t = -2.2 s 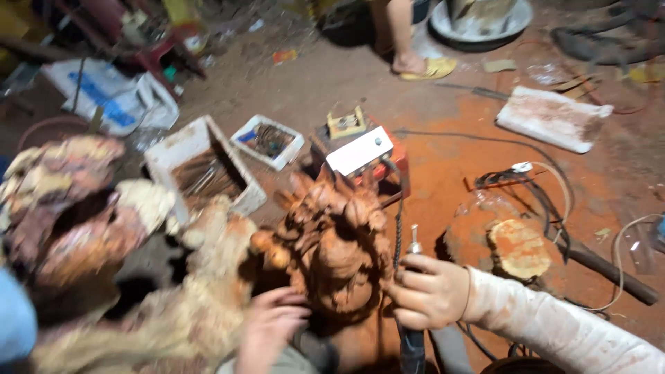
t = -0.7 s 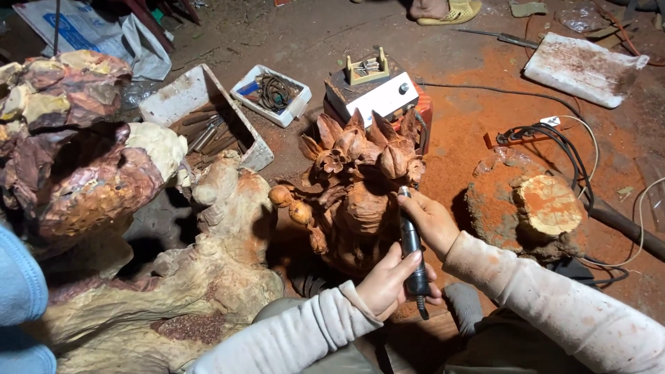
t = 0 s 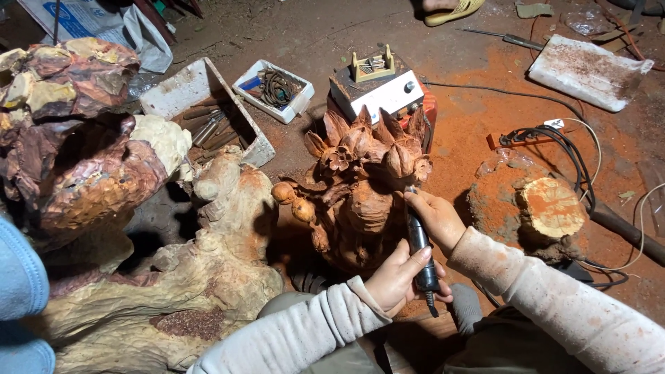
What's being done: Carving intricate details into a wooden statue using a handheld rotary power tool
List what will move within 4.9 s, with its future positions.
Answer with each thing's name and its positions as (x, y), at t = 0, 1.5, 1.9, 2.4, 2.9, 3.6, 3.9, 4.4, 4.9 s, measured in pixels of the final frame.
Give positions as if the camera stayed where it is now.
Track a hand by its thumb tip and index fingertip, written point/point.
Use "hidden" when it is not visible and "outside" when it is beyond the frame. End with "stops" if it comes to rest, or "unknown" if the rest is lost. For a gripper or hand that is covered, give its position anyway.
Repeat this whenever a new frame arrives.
left hand: (425, 249)/(429, 249) (438, 255)/(436, 255) (437, 257)/(434, 253) (436, 259)/(431, 256) (437, 259)/(436, 251) (443, 263)/(438, 254) stops
right hand: (410, 195)/(406, 212) (409, 196)/(410, 217) (416, 196)/(417, 221) (416, 197)/(412, 215) (413, 198)/(412, 215) (413, 204)/(413, 216) (414, 206)/(411, 213) (413, 202)/(416, 219) (414, 203)/(418, 219)

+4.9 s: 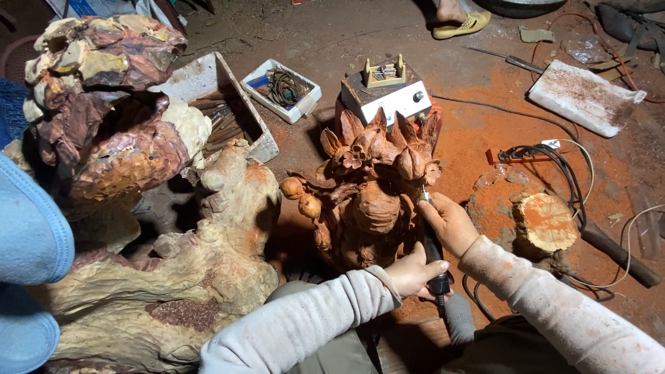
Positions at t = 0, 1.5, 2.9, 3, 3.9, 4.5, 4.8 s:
left hand: (447, 263)/(418, 245) (438, 264)/(433, 258) (438, 268)/(430, 262) (437, 269)/(415, 251) (445, 265)/(446, 266) (447, 262)/(451, 265) (446, 265)/(452, 266)
right hand: (421, 203)/(423, 219) (411, 205)/(415, 214) (413, 209)/(416, 217) (413, 210)/(416, 217) (406, 213)/(414, 222) stops

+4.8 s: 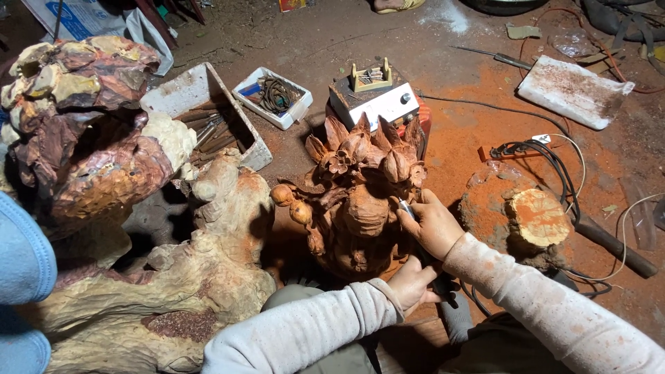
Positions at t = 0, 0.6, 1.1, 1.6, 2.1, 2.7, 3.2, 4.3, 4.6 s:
black handheld rotary carving tool: (425, 252) (425, 246) (426, 244) (425, 244) (420, 248) (429, 250) (426, 252) (400, 250) (382, 237)
left hand: (443, 265)/(450, 266) (440, 259)/(441, 257) (443, 257)/(439, 256) (439, 259)/(434, 254) (433, 262)/(430, 254) (441, 269)/(434, 262) (438, 271)/(430, 265) (407, 250)/(411, 249) (382, 226)/(393, 235)
right hand: (400, 215)/(409, 221) (401, 206)/(411, 211) (404, 204)/(415, 215) (405, 204)/(413, 213) (398, 207)/(408, 215) (413, 209)/(426, 224) (411, 213)/(424, 226) (381, 211)/(390, 224) (359, 194)/(372, 209)

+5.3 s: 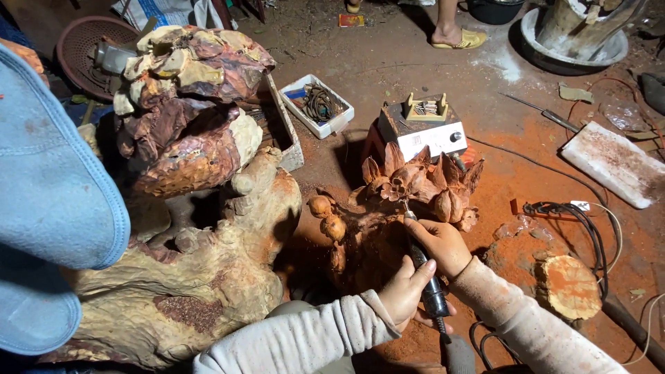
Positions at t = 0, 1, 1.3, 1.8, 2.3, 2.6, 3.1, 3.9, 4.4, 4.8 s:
black handheld rotary carving tool: (424, 269) (420, 272) (420, 272) (420, 273) (418, 271) (418, 270) (415, 264) (397, 264) (391, 254) (387, 246)
left hand: (432, 261)/(433, 268) (426, 262)/(427, 271) (427, 265)/(426, 273) (425, 265)/(427, 272) (423, 262)/(429, 272) (421, 261)/(424, 268) (424, 261)/(421, 262) (404, 256)/(403, 261) (403, 252)/(405, 256) (401, 244)/(394, 254)
right hand: (410, 222)/(412, 243) (407, 224)/(409, 246) (408, 225)/(412, 249) (405, 225)/(411, 248) (402, 224)/(409, 243) (403, 223)/(411, 246) (415, 221)/(408, 235) (398, 221)/(400, 245) (400, 217)/(397, 241) (400, 211)/(395, 230)

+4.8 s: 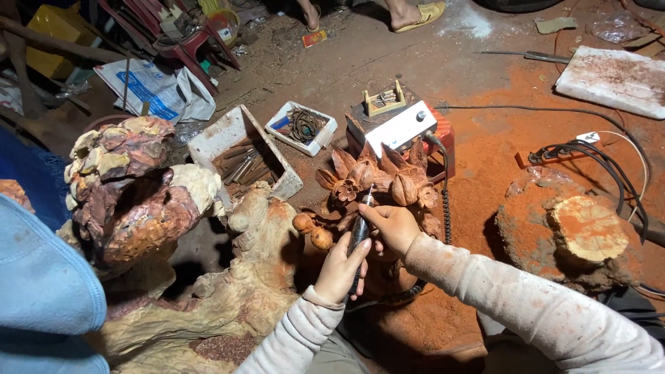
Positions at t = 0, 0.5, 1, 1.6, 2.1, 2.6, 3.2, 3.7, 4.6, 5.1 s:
black handheld rotary carving tool: (359, 244) (359, 246) (357, 249) (357, 248) (358, 251) (350, 272) (334, 270) (331, 265) stops
left hand: (366, 239)/(366, 250) (365, 244)/(374, 245) (361, 245)/(372, 247) (361, 245)/(370, 248) (364, 248)/(372, 250) (344, 263)/(360, 278) (333, 266)/(341, 263) (333, 269)/(339, 267) (334, 266)/(337, 261) (333, 266)/(336, 258)
right hand: (363, 208)/(367, 227) (359, 212)/(366, 236) (353, 216)/(365, 240) (352, 215)/(364, 239) (352, 217)/(362, 240) (346, 239)/(349, 258) (341, 238)/(338, 258) (341, 239)/(326, 247) (339, 236)/(322, 246) (338, 234)/(327, 249)

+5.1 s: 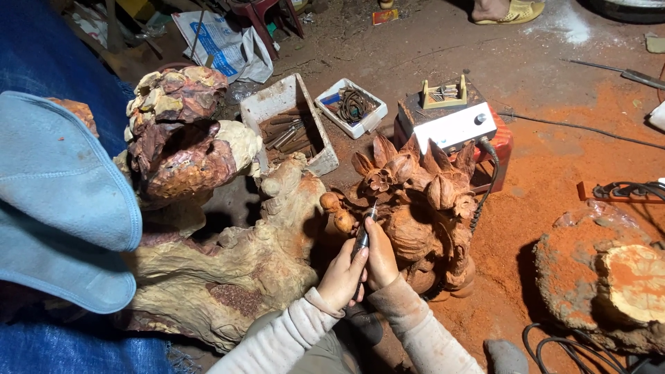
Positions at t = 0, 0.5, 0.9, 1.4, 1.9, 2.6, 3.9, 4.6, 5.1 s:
left hand: (362, 252)/(367, 244) (361, 250)/(365, 242) (357, 254)/(363, 250) (358, 255)/(364, 249) (358, 255)/(365, 253) (360, 258)/(365, 260) (364, 254)/(362, 261) stops
right hand: (374, 221)/(359, 232) (369, 219)/(352, 226) (361, 225)/(356, 237) (363, 224)/(357, 235) (363, 225)/(357, 234) (362, 229)/(358, 245) (373, 225)/(354, 233) stops

